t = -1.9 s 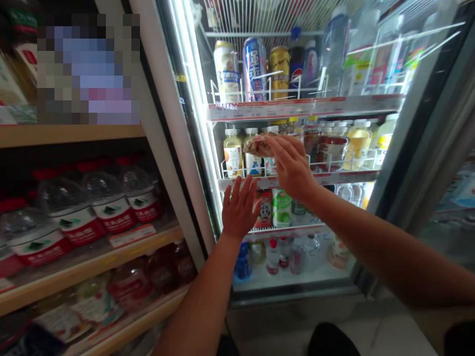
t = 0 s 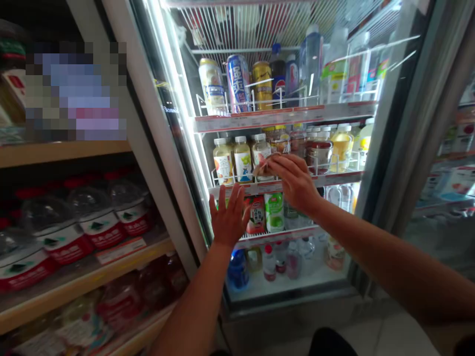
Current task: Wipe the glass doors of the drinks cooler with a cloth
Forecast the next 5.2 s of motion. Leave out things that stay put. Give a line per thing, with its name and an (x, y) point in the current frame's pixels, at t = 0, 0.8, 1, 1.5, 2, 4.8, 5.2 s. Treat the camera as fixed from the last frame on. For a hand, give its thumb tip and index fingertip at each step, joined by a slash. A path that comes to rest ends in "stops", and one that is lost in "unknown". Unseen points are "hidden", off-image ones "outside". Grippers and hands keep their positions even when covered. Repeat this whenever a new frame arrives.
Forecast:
small beige patterned cloth: (267, 166) (284, 167) (297, 171) (313, 166) (282, 166) (251, 193) (248, 192)
right hand: (283, 177)/(270, 162) (298, 181)/(290, 166) (307, 180)/(301, 164) (323, 176)/(320, 160) (295, 179)/(287, 163) outside (276, 201)/(274, 180)

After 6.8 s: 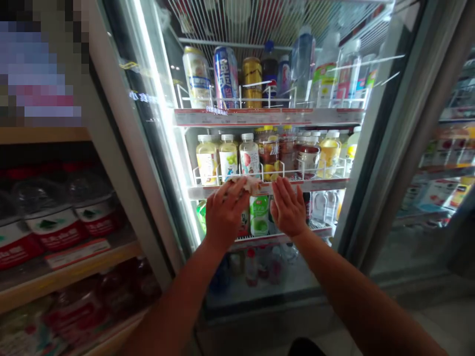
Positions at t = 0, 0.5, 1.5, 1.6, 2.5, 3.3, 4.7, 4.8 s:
small beige patterned cloth: (245, 186) (223, 184) (213, 212) (205, 199) (209, 169) (262, 195) (268, 179) (267, 185)
left hand: (242, 202)/(253, 190) (222, 206)/(231, 193) (209, 224)/(218, 213) (207, 218)/(215, 207) (205, 189)/(218, 174) (254, 211)/(266, 192) (237, 210)/(235, 190) (240, 209)/(236, 188)
right hand: (274, 202)/(274, 183) (274, 202)/(274, 184) (274, 202)/(274, 184) (274, 202)/(275, 184) (270, 205)/(272, 188) (270, 205)/(275, 189) (270, 199)/(261, 184) (267, 203)/(263, 185)

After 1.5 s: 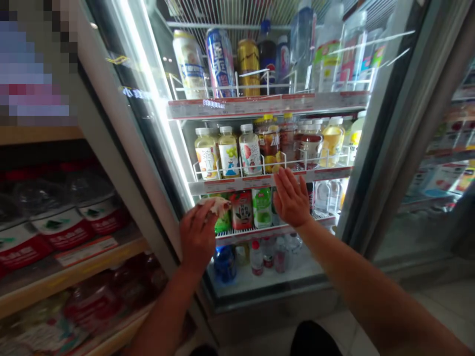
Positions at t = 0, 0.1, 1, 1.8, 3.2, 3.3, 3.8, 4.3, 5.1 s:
small beige patterned cloth: (215, 206) (206, 194) (208, 162) (264, 186) (270, 170) (268, 176) (260, 184) (266, 168) (315, 152)
left hand: (212, 218)/(220, 207) (209, 212)/(216, 201) (205, 183)/(218, 167) (256, 203)/(268, 184) (239, 203)/(236, 183) stops
right hand: (276, 193)/(276, 175) (276, 193)/(276, 175) (272, 197)/(274, 179) (272, 197)/(277, 180) (272, 191)/(262, 176) (269, 194)/(265, 176) (268, 192)/(254, 179) (273, 183)/(262, 168) (310, 170)/(310, 152)

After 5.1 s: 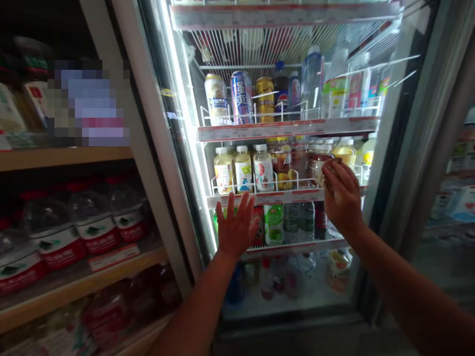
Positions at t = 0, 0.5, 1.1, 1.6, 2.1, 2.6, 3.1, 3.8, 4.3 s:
small beige patterned cloth: (329, 173) (356, 177) (307, 175) (264, 178) (272, 207) (293, 207) (331, 190) (345, 172) (300, 171)
right hand: (325, 190)/(324, 173) (351, 187)/(357, 170) (307, 189)/(304, 172) (272, 195)/(259, 179) (278, 217)/(264, 206) (299, 218)/(287, 206) (325, 206)/(326, 190) (341, 185)/(343, 166) (302, 186)/(293, 170)

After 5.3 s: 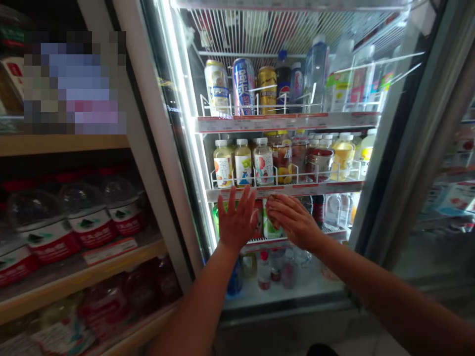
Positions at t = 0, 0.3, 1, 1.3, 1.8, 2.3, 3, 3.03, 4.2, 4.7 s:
small beige patterned cloth: (273, 208) (285, 214) (332, 195) (351, 183) (342, 177) (291, 172) (241, 196) (241, 196) (298, 199) (279, 201)
left hand: (257, 210)/(256, 191) (256, 209)/(256, 191) (257, 209)/(257, 191) (256, 209)/(257, 191) (256, 209)/(256, 191) (256, 209)/(255, 191) (251, 216)/(256, 204) (251, 216)/(256, 203) (301, 214)/(314, 201) (282, 221)/(296, 207)
right hand: (280, 219)/(266, 211) (293, 221)/(280, 214) (330, 201)/(327, 191) (344, 194)/(344, 185) (338, 179)/(336, 170) (295, 181)/(284, 175) (263, 215)/(257, 191) (270, 214)/(264, 191) (313, 212)/(311, 197) (313, 212)/(310, 197)

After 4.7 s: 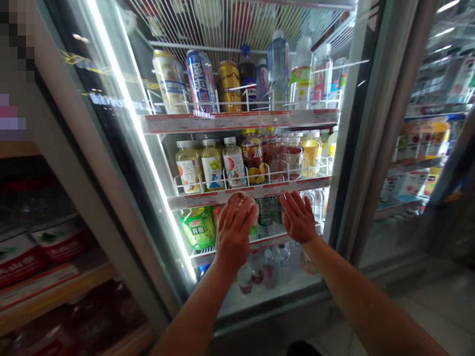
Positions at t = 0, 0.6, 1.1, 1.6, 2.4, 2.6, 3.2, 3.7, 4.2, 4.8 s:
small beige patterned cloth: (245, 208) (216, 241) (188, 243) (196, 219) (244, 206) (262, 217) (268, 206) (263, 232) (313, 199) (304, 191)
left hand: (249, 228)/(261, 213) (213, 248)/(225, 232) (191, 256)/(198, 240) (203, 238)/(209, 221) (249, 225)/(260, 210) (259, 230)/(274, 217) (264, 222)/(276, 208) (215, 235)/(208, 219) stops
right hand: (284, 214)/(279, 199) (285, 214)/(282, 199) (285, 214)/(283, 200) (285, 214)/(283, 199) (284, 214)/(282, 199) (285, 215)/(280, 200) (275, 224)/(274, 206) (271, 239)/(264, 233) (307, 209)/(311, 200) (298, 199)/(303, 186)

